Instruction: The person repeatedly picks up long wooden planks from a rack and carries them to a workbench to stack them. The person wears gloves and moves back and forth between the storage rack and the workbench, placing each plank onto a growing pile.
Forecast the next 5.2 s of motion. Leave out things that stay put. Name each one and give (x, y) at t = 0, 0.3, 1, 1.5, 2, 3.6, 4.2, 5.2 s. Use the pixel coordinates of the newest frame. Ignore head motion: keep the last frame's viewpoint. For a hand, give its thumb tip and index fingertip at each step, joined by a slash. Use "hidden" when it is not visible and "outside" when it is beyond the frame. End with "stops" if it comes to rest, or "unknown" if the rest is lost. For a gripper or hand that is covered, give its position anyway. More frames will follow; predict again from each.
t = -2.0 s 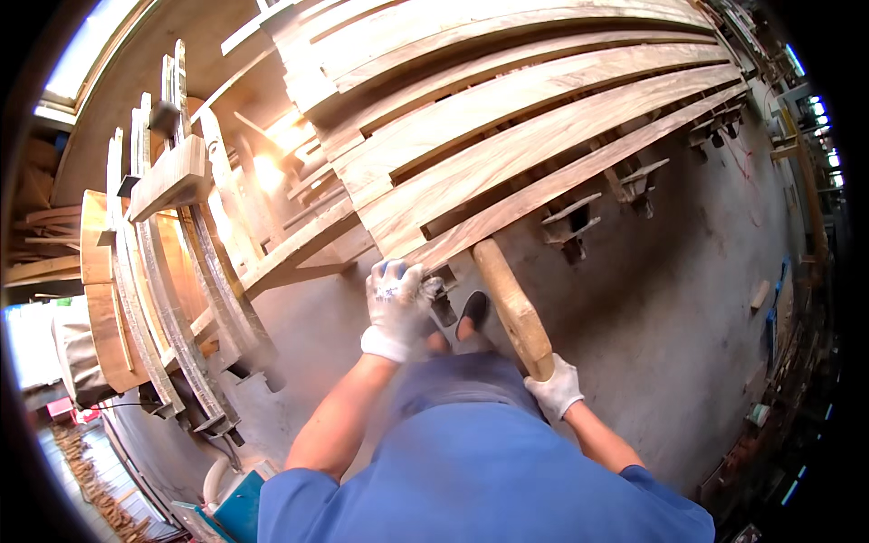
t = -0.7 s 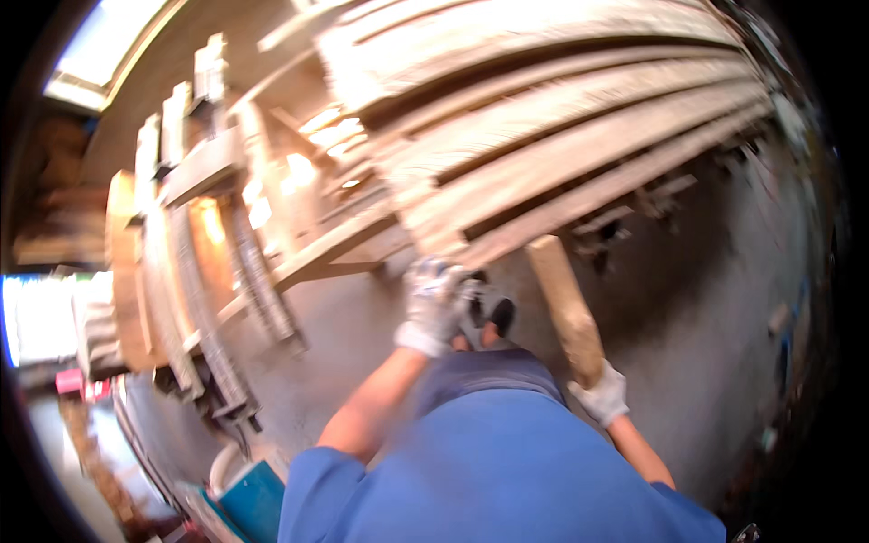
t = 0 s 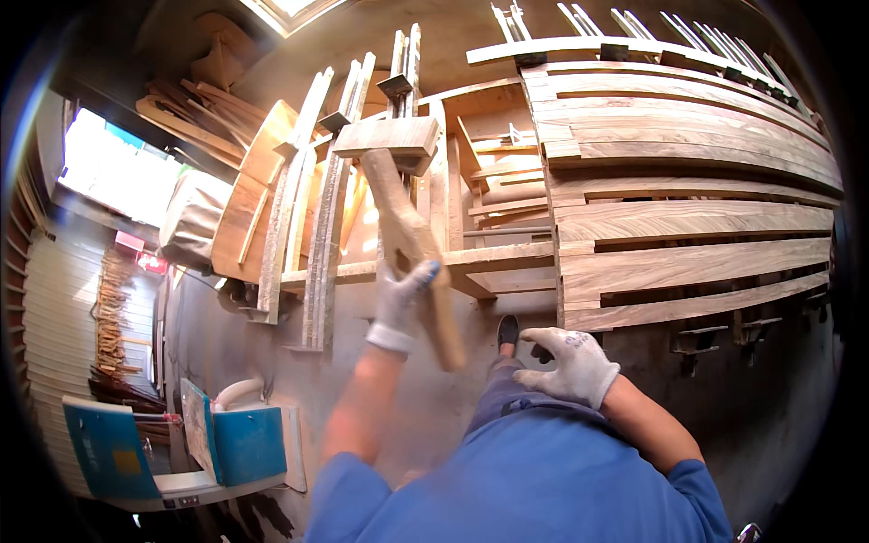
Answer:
wooden club mallet: (411, 251) (395, 201) (431, 196) (484, 209) (484, 209) hidden hidden hidden
left hand: (434, 264)/(416, 241) (393, 252)/(374, 228) (436, 243)/(423, 214) (553, 327)/(549, 314) (552, 313)/(546, 307) (629, 258)/(634, 230) (698, 300)/(710, 281) (741, 318)/(749, 299)
right hand: (521, 375)/(528, 334) (557, 329)/(569, 307) (593, 331)/(605, 315) (644, 325)/(641, 333) (642, 297)/(626, 314) (566, 470)/(552, 472) (611, 479)/(598, 478) (681, 487)/(672, 489)

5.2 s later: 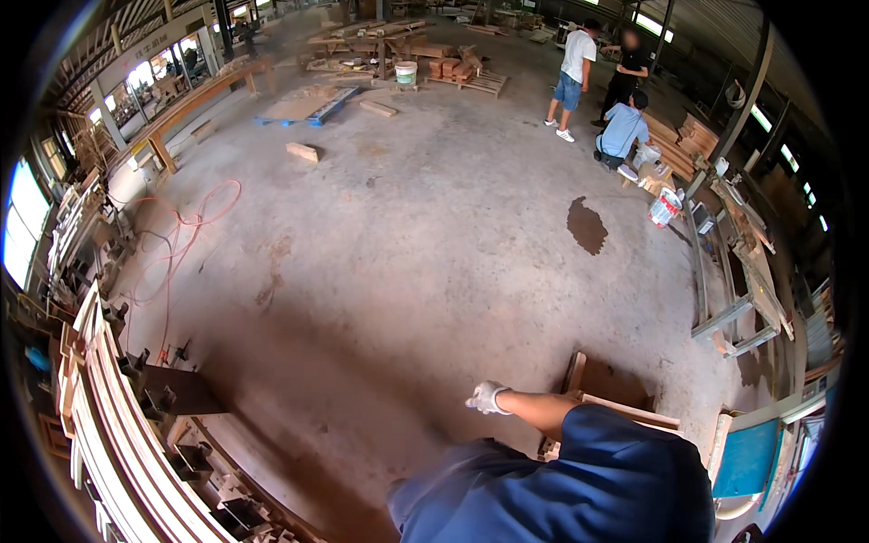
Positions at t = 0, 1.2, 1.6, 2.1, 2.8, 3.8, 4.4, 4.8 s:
long wide wooden plank: (133, 448) (133, 448) (133, 448) (133, 448) (198, 473) (163, 452) (201, 343) (221, 326)
left hand: outside (299, 528)/(280, 527) outside outside outside outside (186, 494)/(167, 489) (150, 392)/(137, 373)
right hand: (467, 408)/(476, 408) (418, 422)/(428, 423) (315, 419)/(325, 418) (183, 450)/(177, 441) (182, 475)/(180, 478) (122, 419)/(111, 433) (188, 299)/(170, 303) (247, 269)/(230, 265)

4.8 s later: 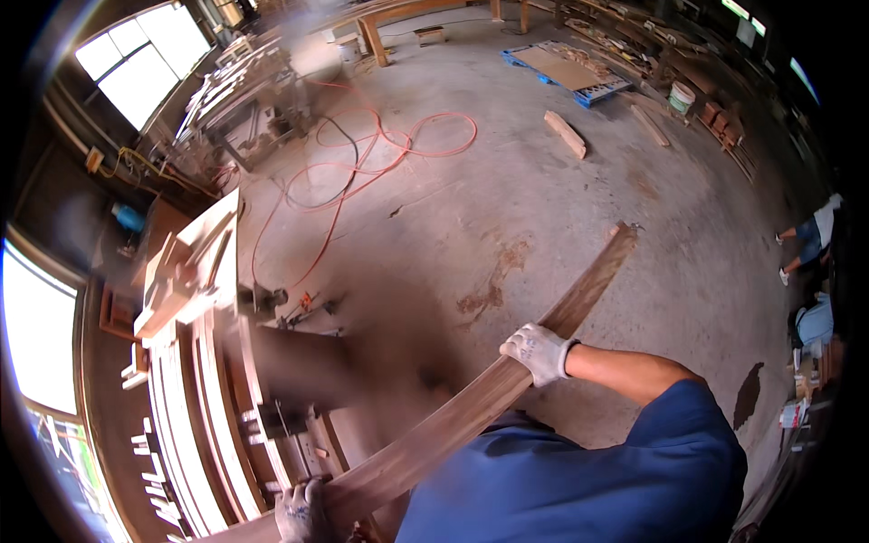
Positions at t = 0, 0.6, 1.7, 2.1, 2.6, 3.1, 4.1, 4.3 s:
long wide wooden plank: (455, 421) (440, 231) (482, 77) (475, 50) (464, 20) (448, 6) (414, 0) outside
left hand: (339, 517)/(318, 487) (333, 254)/(344, 218) (388, 83)/(403, 66) (400, 60)/(410, 47) (418, 39)/(420, 33) (415, 23)/(415, 20) (401, 9)/(401, 8) (395, 10)/(396, 8)
right hand: (530, 374)/(505, 350) (537, 303)/(541, 269) (518, 112)/(523, 102) (518, 81)/(519, 74) (517, 48)/(514, 43) (499, 26)/(497, 23) (466, 8)/(463, 4) (458, 4)/(455, 0)

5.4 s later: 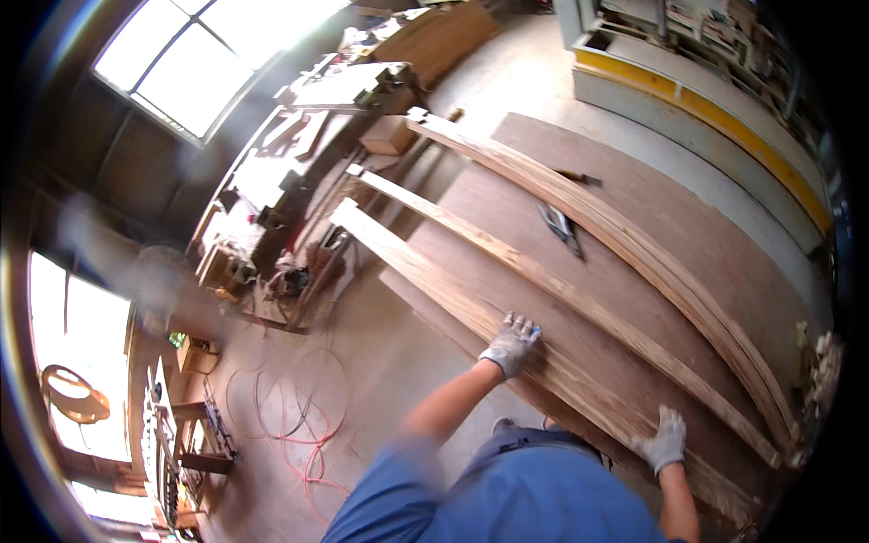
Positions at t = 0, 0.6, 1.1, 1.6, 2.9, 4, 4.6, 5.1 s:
long wide wooden plank: (557, 373) (521, 351) (521, 351) (521, 351) hidden hidden hidden hidden
long narrow wooden strip: (577, 301) (588, 299) (566, 246) hidden hidden hidden hidden hidden
left hand: (523, 352)/(536, 329) (522, 404)/(524, 372) (481, 460)/(462, 447) (467, 510)/(462, 512) outside outside outside (279, 541)/(285, 542)
right hand: (637, 436)/(665, 404) (623, 340)/(640, 323) (647, 315)/(657, 297) (492, 399)/(486, 386) (332, 466)/(337, 461) (250, 503)/(254, 502) (219, 498)/(222, 498) (188, 493)/(190, 492)

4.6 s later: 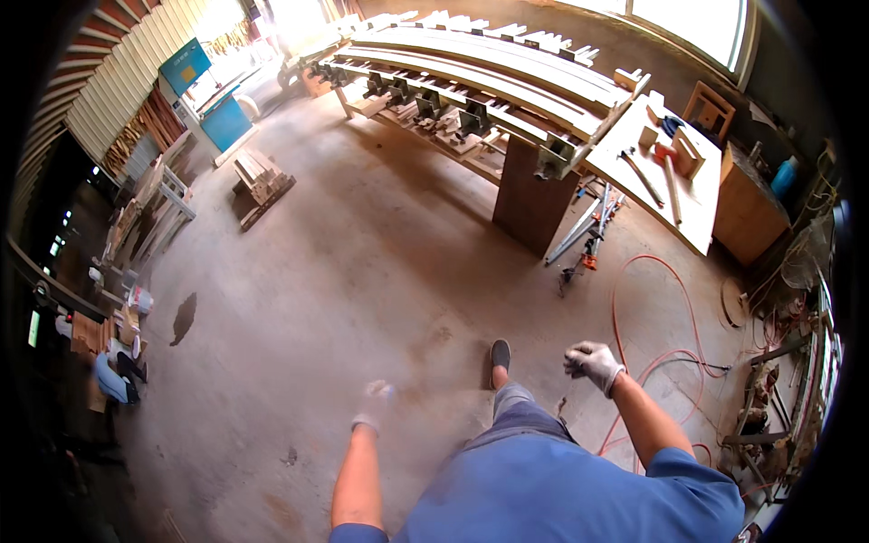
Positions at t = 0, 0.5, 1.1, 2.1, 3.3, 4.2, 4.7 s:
long wide wooden plank: (468, 79) (468, 79) (468, 79) (437, 86) (439, 81) (453, 135) (415, 198)
left hand: (386, 390)/(382, 385) (432, 427)/(429, 430) (389, 253)/(386, 260) (378, 217)/(378, 224) (401, 83)/(402, 81) (380, 85)/(399, 77) (389, 105)/(413, 95)
right hand: (568, 352)/(566, 354) (510, 173)/(507, 176) (504, 107)/(503, 110) (509, 128)/(519, 115) (493, 120)/(506, 109) (448, 125)/(464, 116) (403, 243)/(431, 237)

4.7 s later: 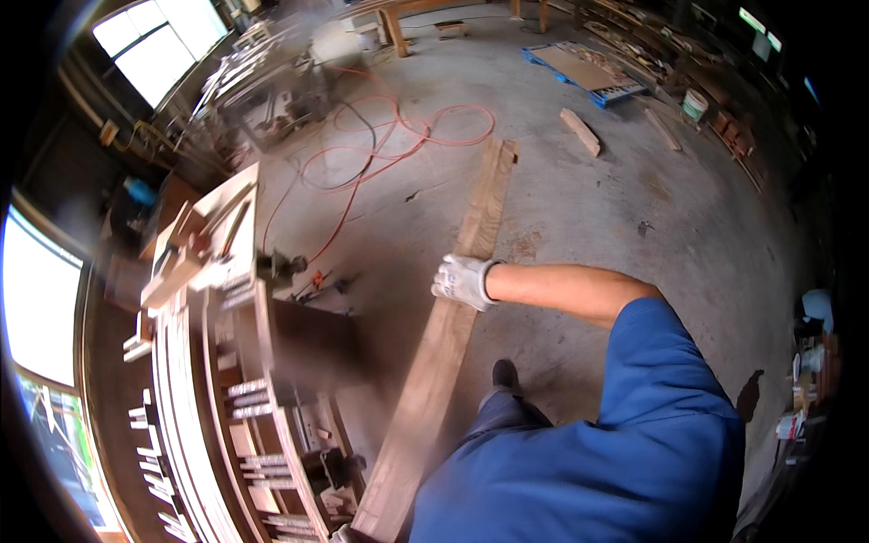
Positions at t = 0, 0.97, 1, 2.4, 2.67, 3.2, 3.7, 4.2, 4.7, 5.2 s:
long wide wooden plank: (434, 367) (489, 205) (489, 202) (509, 57) (510, 41) (488, 31) (476, 24) (472, 11) (460, 3) outside
left hand: (387, 541)/(343, 530) (404, 214)/(397, 188) (406, 204)/(400, 180) (473, 48)/(465, 44) (476, 34)/(469, 32) (467, 23)/(460, 24) (455, 16)/(453, 15) (453, 7)/(450, 6) (431, 6)/(428, 4) (413, 8)/(410, 5)
right hand: (473, 302)/(441, 291) (585, 203)/(575, 188) (587, 202)/(577, 186) (564, 65)/(558, 60) (555, 49)/(548, 46) (533, 31)/(529, 29) (528, 29)/(523, 25) (514, 11)/(510, 10) outside outside

